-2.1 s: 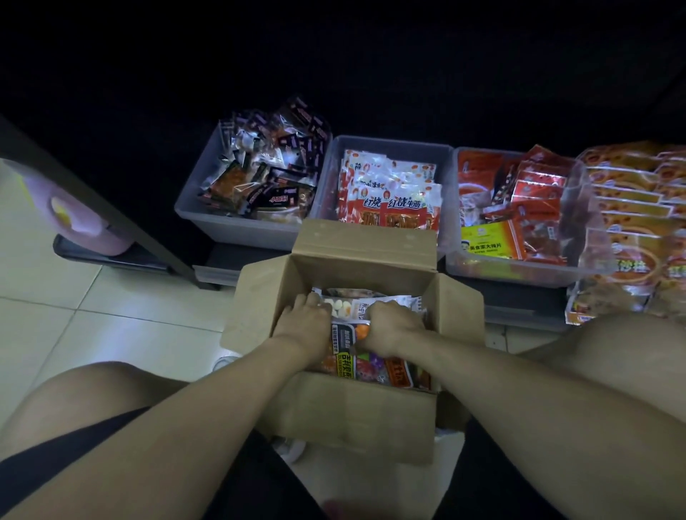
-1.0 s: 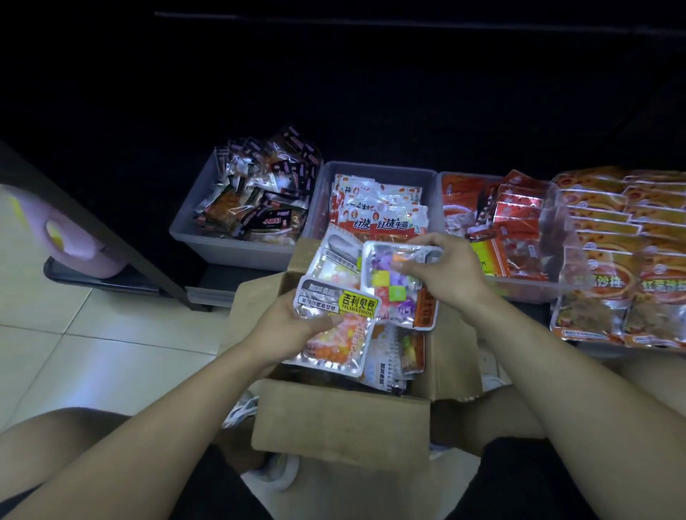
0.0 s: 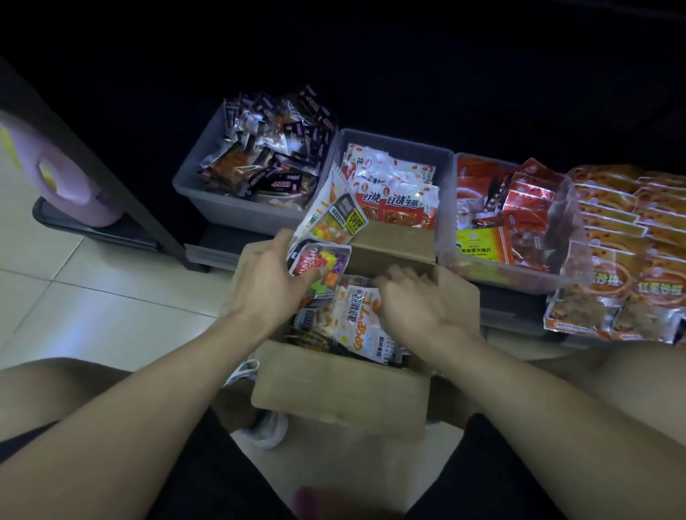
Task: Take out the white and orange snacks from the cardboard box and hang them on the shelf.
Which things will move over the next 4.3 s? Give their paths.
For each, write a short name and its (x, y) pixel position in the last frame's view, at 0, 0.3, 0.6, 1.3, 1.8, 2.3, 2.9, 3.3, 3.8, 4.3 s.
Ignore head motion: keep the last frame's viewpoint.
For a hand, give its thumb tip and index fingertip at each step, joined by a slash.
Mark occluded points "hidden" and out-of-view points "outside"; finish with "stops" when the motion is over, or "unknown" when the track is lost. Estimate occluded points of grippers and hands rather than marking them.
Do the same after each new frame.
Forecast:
colorful cube candy pack: (319, 273) (306, 273) (299, 265) (309, 247) hidden hidden hidden hidden hidden hidden
colorful cube candy pack: hidden hidden hidden hidden hidden hidden hidden (365, 249) (355, 260) (353, 195)
jelly bean pack with yellow label: (334, 222) (321, 222) (310, 209) hidden hidden hidden hidden hidden hidden hidden
white and orange egg gummy bag: (362, 322) (349, 321) (336, 322) (363, 282) (356, 309) (299, 261) (281, 259) (281, 233) (298, 232) (213, 157)
white and orange egg gummy bag: (322, 204) (309, 200) (295, 187) hidden hidden (256, 206) (237, 203) (231, 192) (220, 175) (206, 151)
left hand: (322, 266)/(298, 246) (311, 266)/(288, 243) (302, 254)/(280, 232) (335, 251)/(347, 257) (354, 319)/(357, 285) (306, 275)/(286, 245) (299, 267)/(270, 244) (320, 253)/(317, 238) (325, 261)/(330, 256) (288, 193)/(256, 170)
right hand: (383, 303)/(378, 280) (373, 330)/(389, 287) (356, 327)/(363, 308) (395, 216)/(389, 195) (364, 236)/(349, 222) (405, 300)/(402, 296) (395, 298)/(386, 296) (396, 246)/(364, 217) (411, 226)/(382, 184) (368, 196)/(366, 187)

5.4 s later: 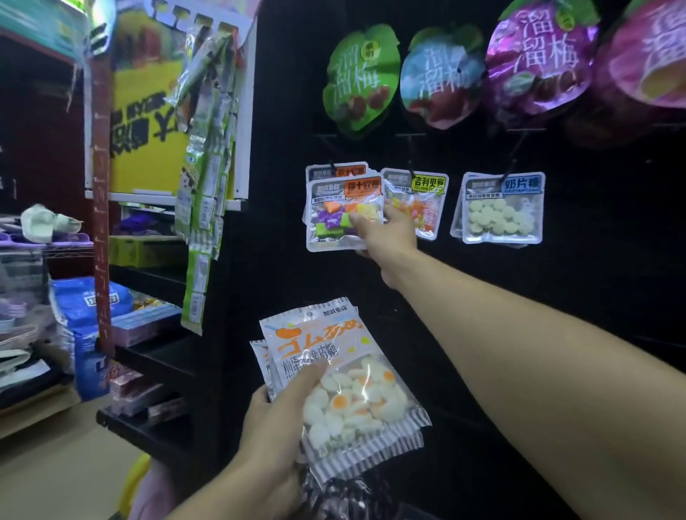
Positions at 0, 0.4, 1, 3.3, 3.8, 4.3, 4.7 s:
colorful cube candy pack: (344, 213) (329, 186) (329, 196) (324, 225) stops
white and orange egg gummy bag: (337, 421) (326, 353) (330, 380) (321, 356) (344, 344) (340, 331) (340, 331)
white and orange egg gummy bag: hidden hidden hidden hidden hidden (326, 511) outside
white and orange egg gummy bag: (268, 401) (244, 334) (246, 358) hidden hidden (281, 471) (285, 492)
right hand: (348, 213)/(367, 210) (335, 181)/(349, 184) (344, 212)/(365, 208) (321, 358)/(327, 356) (341, 344)/(344, 347) (361, 418)/(368, 408) outside

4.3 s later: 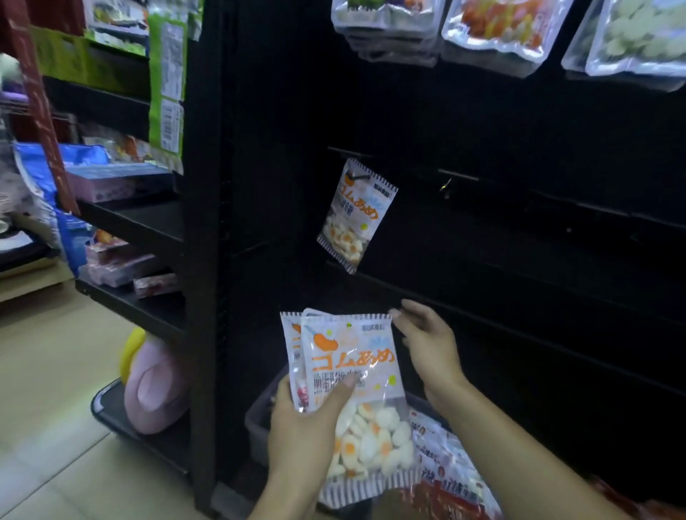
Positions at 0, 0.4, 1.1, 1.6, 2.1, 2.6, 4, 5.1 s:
colorful cube candy pack: hidden hidden (308, 415) (298, 413) (303, 407) (306, 407) (378, 410) (363, 440)
jelly bean pack with yellow label: hidden hidden (338, 464) (321, 469) (329, 458) (332, 457) (339, 458) (336, 496)
jelly bean pack with yellow label: hidden hidden (307, 358) (297, 349) (300, 339) (303, 338) (327, 374) (332, 377)
white and orange egg gummy bag: (359, 405) (373, 425) (412, 380) (364, 271) (344, 238) (353, 229) (374, 211) (374, 211)
white and orange egg gummy bag: (294, 356) (299, 378) (258, 356) (250, 343) (249, 334) (251, 335) (279, 372) (291, 371)
left hand: (355, 375)/(329, 365) (375, 400)/(338, 389) (310, 393)/(291, 383) (298, 388)/(284, 378) (300, 382)/(286, 375) (307, 382)/(290, 370) (330, 416)/(314, 398) (347, 429)/(325, 402)
right hand: (389, 310)/(396, 301) (381, 423)/(389, 413) (417, 388)/(417, 382) (373, 274)/(393, 265) (359, 236)/(377, 231) (361, 229)/(369, 231) (390, 428)/(397, 425) (334, 410)/(355, 365)

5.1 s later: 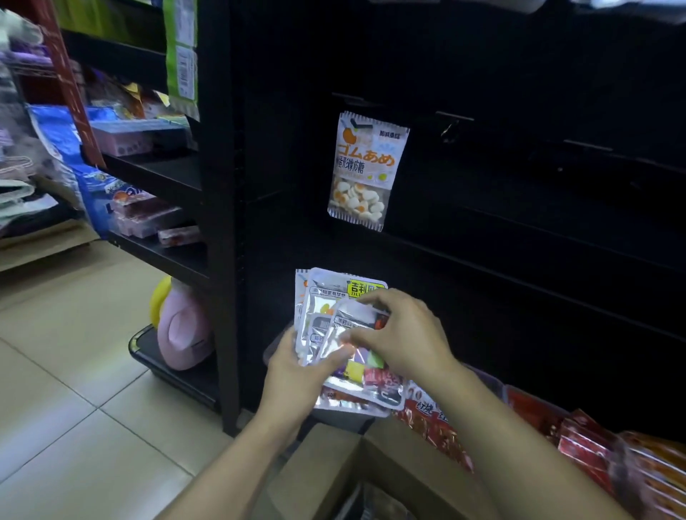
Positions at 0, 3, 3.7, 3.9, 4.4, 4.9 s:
colorful cube candy pack: (364, 356) outside outside outside outside outside
jelly bean pack with yellow label: (341, 397) (291, 172) (294, 134) (307, 110) (318, 95) (316, 116)
jelly bean pack with yellow label: (338, 306) (288, 122) (277, 62) (285, 43) (295, 24) (296, 48)
white and orange egg gummy bag: (302, 300) (224, 116) (191, 58) (197, 39) (202, 22) (212, 44)
left hand: (351, 346)/(332, 328) (289, 163)/(265, 136) (281, 128)/(257, 104) (293, 110)/(265, 86) (301, 97)/(275, 70) (302, 107)/(278, 86)
right hand: (339, 331)/(358, 298) outside outside outside outside outside

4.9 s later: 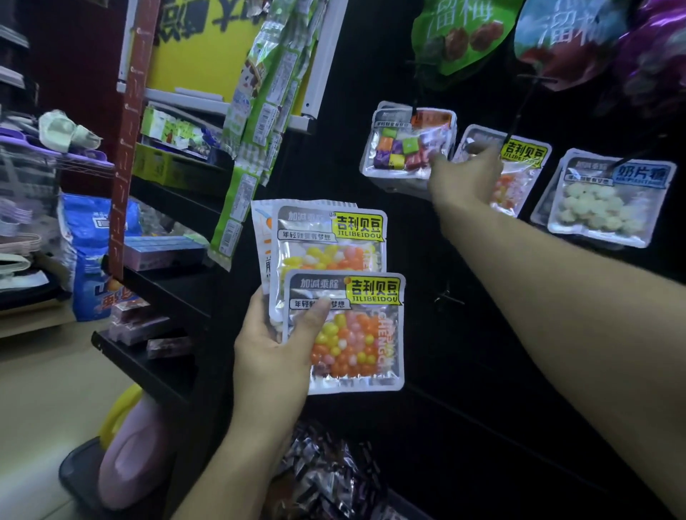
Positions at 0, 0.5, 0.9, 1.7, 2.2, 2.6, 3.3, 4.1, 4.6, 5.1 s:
jelly bean pack with yellow label: (344, 331) (375, 369) (429, 342) (513, 148) (505, 166) (500, 168) (513, 175) hidden hidden hidden
jelly bean pack with yellow label: (329, 255) (347, 277) (328, 309) (426, 335) (423, 340) (414, 335) (437, 326) (503, 155) (503, 153) (499, 161)
white and orange egg gummy bag: (265, 247) (288, 277) (341, 387) (429, 348) (424, 353) (410, 346) (391, 347) (413, 353) (415, 356) (418, 359)
left hand: (328, 302)/(308, 275) (347, 321)/(329, 300) (333, 328)/(329, 310) (414, 348)/(406, 321) (410, 353)/(405, 328) (399, 343)/(397, 324) (387, 342)/(383, 321) (398, 364)/(397, 334) (399, 365)/(398, 336) (403, 366)/(403, 339)
right hand: (433, 149)/(466, 148) (376, 361)/(397, 342) (428, 336)/(449, 320) (515, 145)/(541, 146) (510, 163)/(527, 170) (509, 202)/(521, 196) (449, 322)/(474, 314) (531, 145)/(573, 124) (528, 148)/(566, 132) (531, 147)/(572, 126)

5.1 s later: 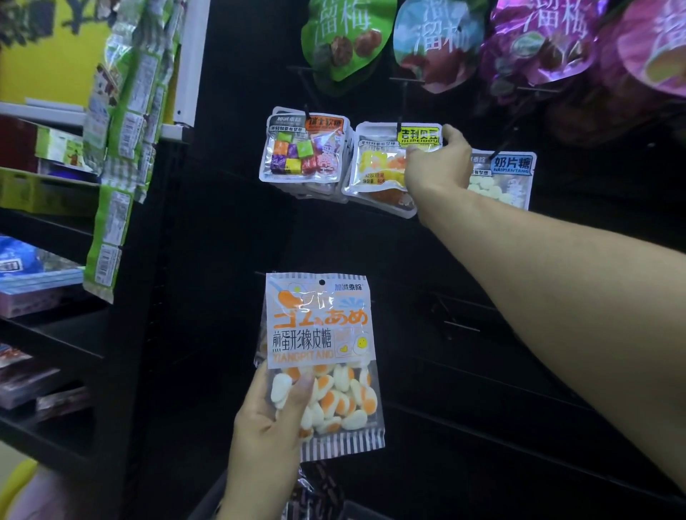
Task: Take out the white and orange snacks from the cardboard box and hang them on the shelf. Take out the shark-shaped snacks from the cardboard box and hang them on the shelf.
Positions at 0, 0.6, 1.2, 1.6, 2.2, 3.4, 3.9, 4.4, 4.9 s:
white and orange egg gummy bag: (324, 366) (307, 371) (288, 420) (268, 352) (282, 342) (292, 345) (292, 345) hidden hidden
left hand: (311, 375)/(312, 346) (296, 379)/(298, 356) (272, 427)/(284, 421) (264, 396)/(220, 359) (282, 399)/(260, 359) outside outside outside outside
right hand: (416, 145)/(449, 123) (399, 194)/(435, 149) (316, 385)/(336, 368) (295, 326)/(304, 321) (308, 318)/(316, 316) outside outside outside outside

